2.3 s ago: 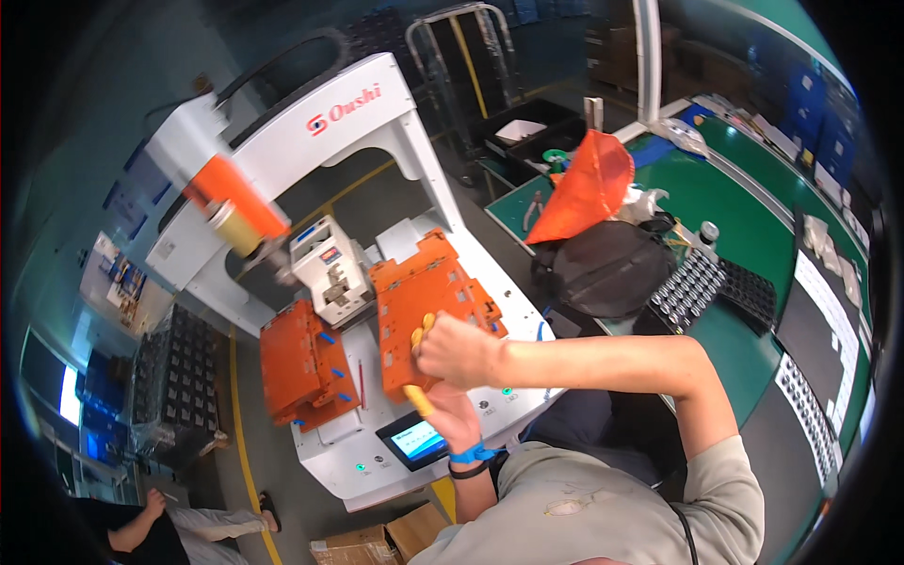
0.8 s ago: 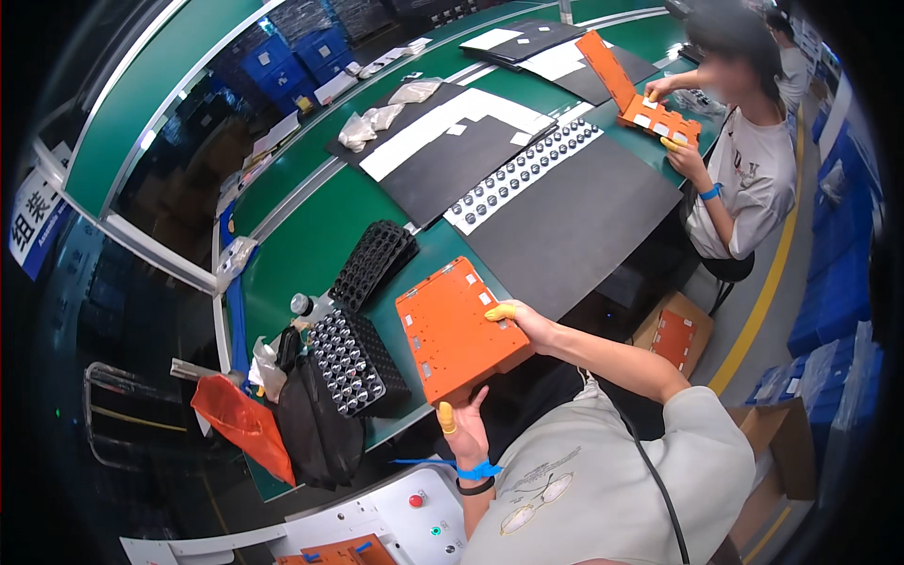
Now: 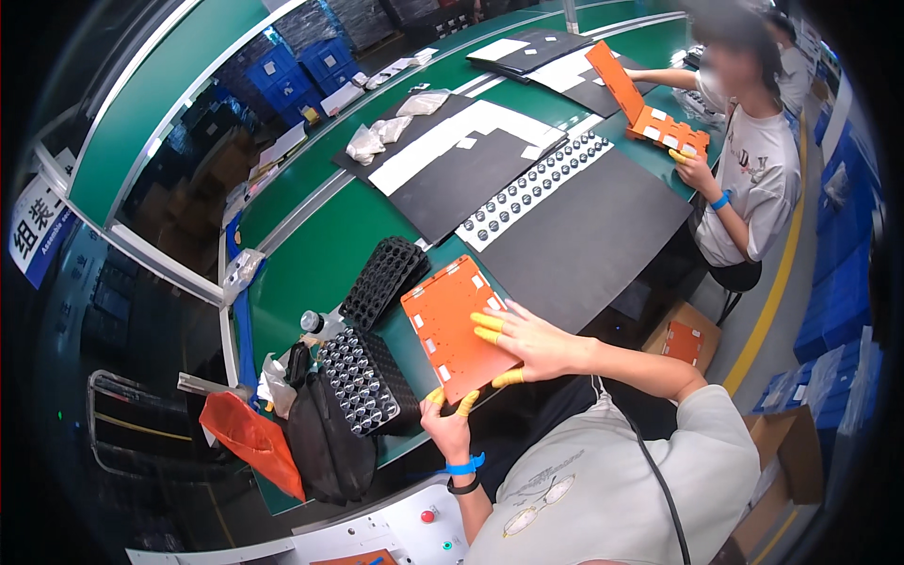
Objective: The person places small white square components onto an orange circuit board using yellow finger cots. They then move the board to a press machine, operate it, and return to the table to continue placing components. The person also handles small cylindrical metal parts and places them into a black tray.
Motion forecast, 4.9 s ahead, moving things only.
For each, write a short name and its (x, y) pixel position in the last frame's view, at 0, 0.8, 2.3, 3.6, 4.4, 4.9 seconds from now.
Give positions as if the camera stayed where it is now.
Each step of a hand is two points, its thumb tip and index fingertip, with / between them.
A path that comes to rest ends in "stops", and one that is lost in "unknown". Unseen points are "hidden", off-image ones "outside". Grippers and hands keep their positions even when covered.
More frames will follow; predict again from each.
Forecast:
orange hinged fixture: (460, 329) (460, 316) (439, 283) stops
white square plate with black knob: hidden hidden (480, 280) hidden (626, 173) (621, 158)
left hand: (478, 391)/(451, 385) (483, 384)/(457, 381) (498, 386)/(465, 388) (495, 393)/(457, 391) (492, 397)/(456, 396) (491, 404)/(453, 403)
right hand: (502, 371)/(482, 324) (479, 338)/(458, 315) (485, 269)/(498, 253) (601, 177)/(611, 176) (631, 179)/(625, 168) (624, 163)/(621, 146)

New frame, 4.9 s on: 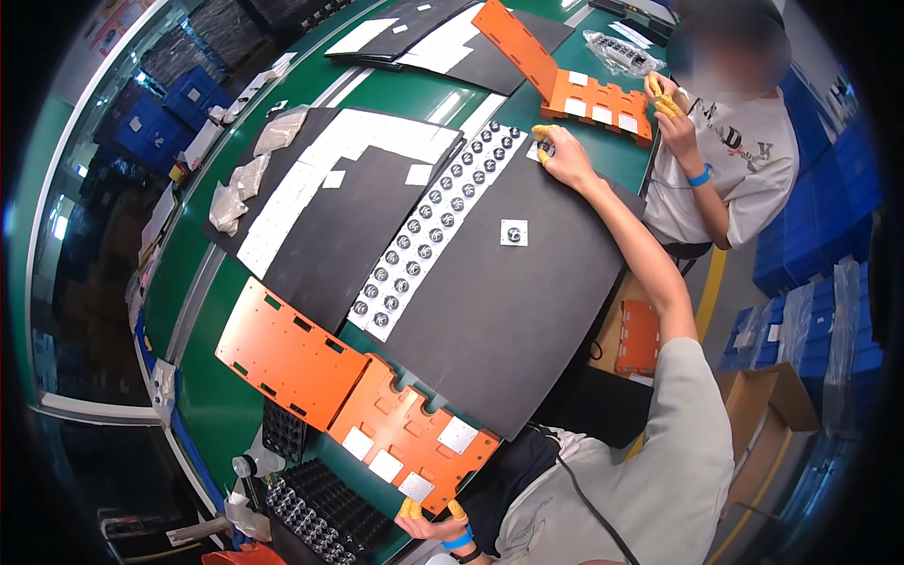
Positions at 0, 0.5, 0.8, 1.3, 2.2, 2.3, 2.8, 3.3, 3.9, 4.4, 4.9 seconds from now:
white square plate with black knob: (514, 233) (514, 233) (514, 233) (513, 229) (543, 163) (527, 159) stops
white square plate with black knob: (415, 486) (415, 486) (415, 486) (415, 486) (415, 486) (415, 486) (415, 486) (415, 486) (413, 482) (413, 489) (414, 448)
left hand: (456, 496)/(416, 497) (454, 494)/(414, 494) (454, 495)/(416, 495) (455, 495)/(416, 495) (454, 494)/(417, 493) (454, 494)/(417, 493) (456, 494)/(419, 494) (455, 494)/(420, 496) (410, 479)/(407, 491) (407, 481)/(409, 485) (409, 445)/(413, 444)
right hand: (545, 152)/(537, 131) (536, 146)/(534, 126) (529, 143)/(530, 125) (516, 239)/(525, 221) (539, 163)/(543, 152) (536, 161)/(542, 149) (530, 156)/(537, 145) (526, 156)/(531, 142) (460, 418)/(478, 405) (460, 407)/(476, 399) (460, 413)/(475, 413)

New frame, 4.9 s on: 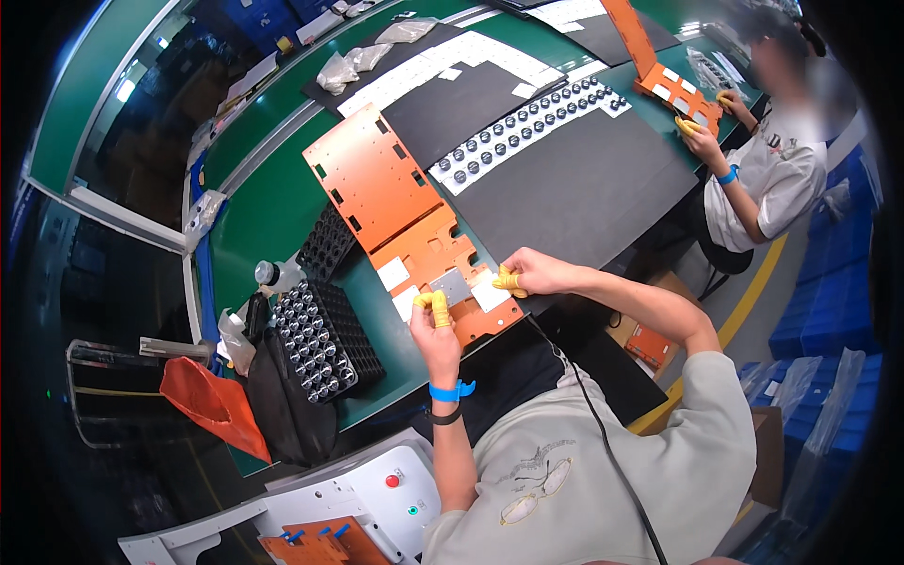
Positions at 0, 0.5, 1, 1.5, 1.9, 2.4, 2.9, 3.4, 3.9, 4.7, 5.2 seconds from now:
white square plate with black knob: (490, 290) (554, 220) (624, 151) (613, 120) (604, 115) (604, 109) (611, 101) hidden hidden hidden hidden
white square plate with black knob: (449, 288) (442, 291) (455, 291) (454, 297) (457, 295) (461, 293) (489, 268) (592, 148) (597, 122) stops
left hand: (440, 295)/(442, 298) (432, 300)/(435, 309) (442, 302)/(443, 309) (440, 311)/(437, 315) (441, 310)/(439, 317) (444, 307)/(441, 311) (488, 279)/(506, 275) (481, 314)/(479, 311) (483, 314)/(479, 309) (481, 318)/(477, 314) (399, 299)/(385, 297)
right hand: (495, 285)/(507, 293) (573, 214)/(565, 209) (633, 167)/(641, 153) (610, 124)/(615, 114) (603, 119)/(607, 109) (601, 115)/(605, 103) (501, 290)/(504, 258) (592, 151)/(592, 138) (599, 126)/(600, 113) (595, 120)/(598, 106) (605, 112)/(608, 102)

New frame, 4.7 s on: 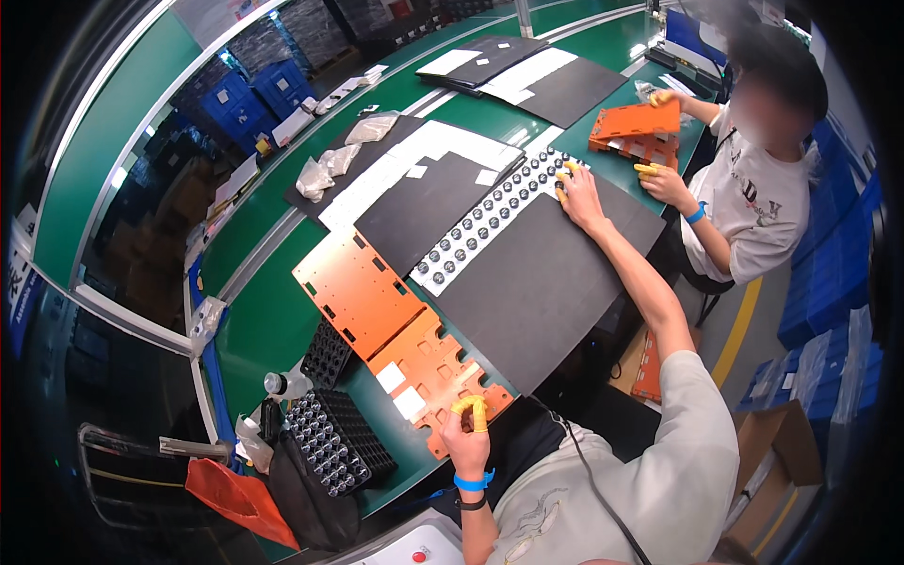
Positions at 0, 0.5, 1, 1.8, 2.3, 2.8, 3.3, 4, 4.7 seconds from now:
orange hinged fixture: (636, 131) (636, 131) (636, 131) (636, 131) (636, 131) (636, 131) (636, 131) (636, 131) (615, 232)
white square plate with black knob: (408, 403) (408, 403) (408, 403) (492, 392) (486, 399) (478, 387) (497, 353) (541, 202) hidden
white square plate with black knob: (390, 377) (390, 377) (388, 377) (478, 329) (545, 203) (549, 197) (549, 197) hidden hidden
left hand: (478, 404)/(473, 401) (399, 397)/(386, 396) (385, 385)/(382, 389) (473, 354)/(489, 346) (468, 359)/(484, 355) (467, 356)/(486, 338) (485, 325)/(500, 310) (460, 353)/(479, 342) (456, 361)/(471, 345)
right hand: (559, 190)/(559, 175) (566, 179)/(567, 169) (564, 179)/(563, 169) (492, 332)/(487, 313) (549, 201)/(550, 195) (511, 257)/(513, 243) (511, 354)/(506, 335) (544, 202)/(545, 193) (653, 239)/(672, 243)

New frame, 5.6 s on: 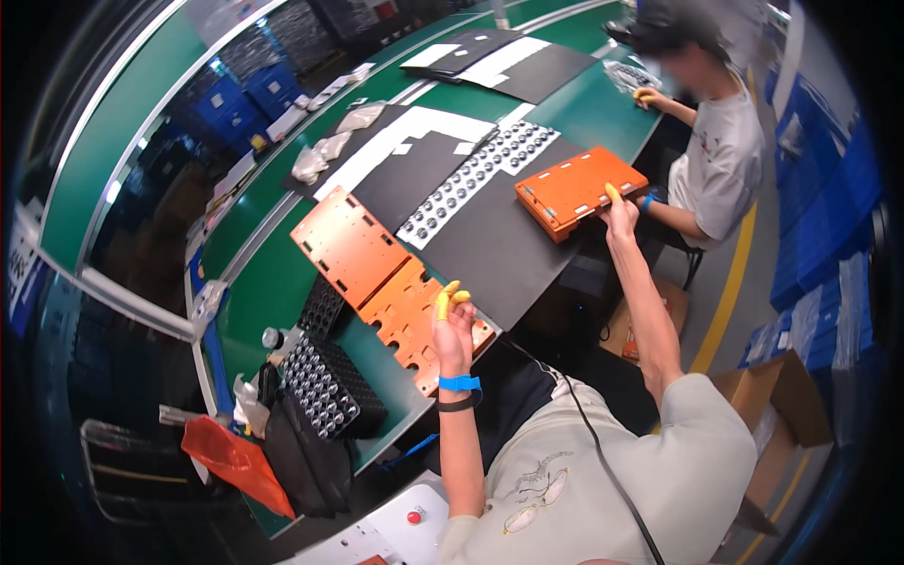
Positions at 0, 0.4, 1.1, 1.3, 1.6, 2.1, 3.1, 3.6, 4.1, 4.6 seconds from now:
orange hinged fixture: (581, 191) (527, 230) outside outside outside outside stops
left hand: (438, 296)/(455, 284) (465, 310)/(454, 287) outside outside outside outside outside outside outside outside
right hand: (607, 185)/(606, 184) (584, 213)/(569, 208) (429, 484)/(389, 500) (409, 518)/(399, 528) (406, 554)/(395, 564) outside (480, 524)/(448, 538) (473, 516)/(449, 531) (452, 523)/(430, 537) (448, 507)/(429, 520)

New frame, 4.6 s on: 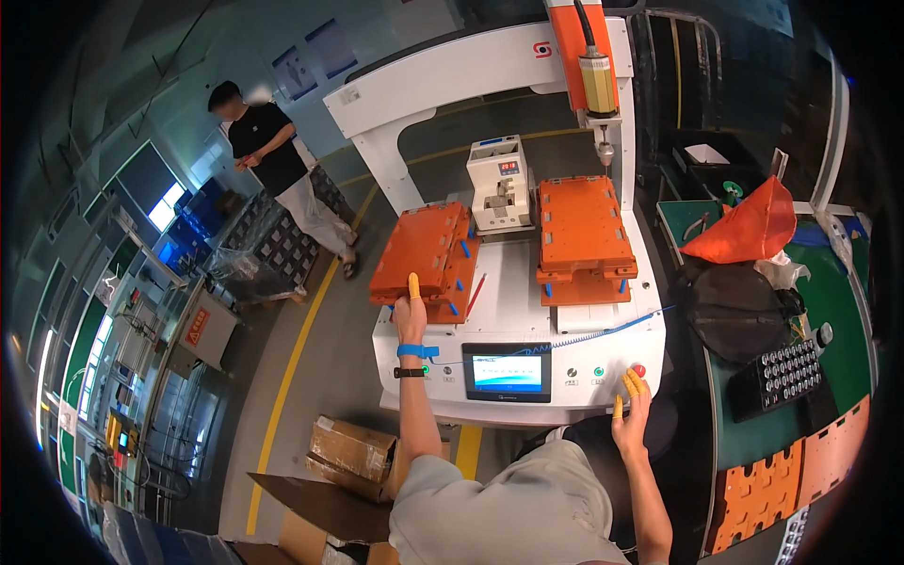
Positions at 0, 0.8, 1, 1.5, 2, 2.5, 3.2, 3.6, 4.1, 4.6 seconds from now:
orange hinged fixture: (420, 253) (402, 243) (410, 246) (574, 299) outside outside outside outside outside outside
left hand: (409, 275)/(417, 296) (385, 232)/(391, 225) (401, 260)/(396, 249) (471, 300)/(494, 282) (633, 460)/(651, 477) outside (657, 535)/(647, 538) (700, 510)/(678, 520) (687, 542)/(666, 549) (677, 532)/(660, 532)
right hand: (619, 400)/(624, 378) (613, 396)/(615, 378) (626, 404)/(631, 386) (640, 469)/(652, 448) outside outside outside outside outside outside

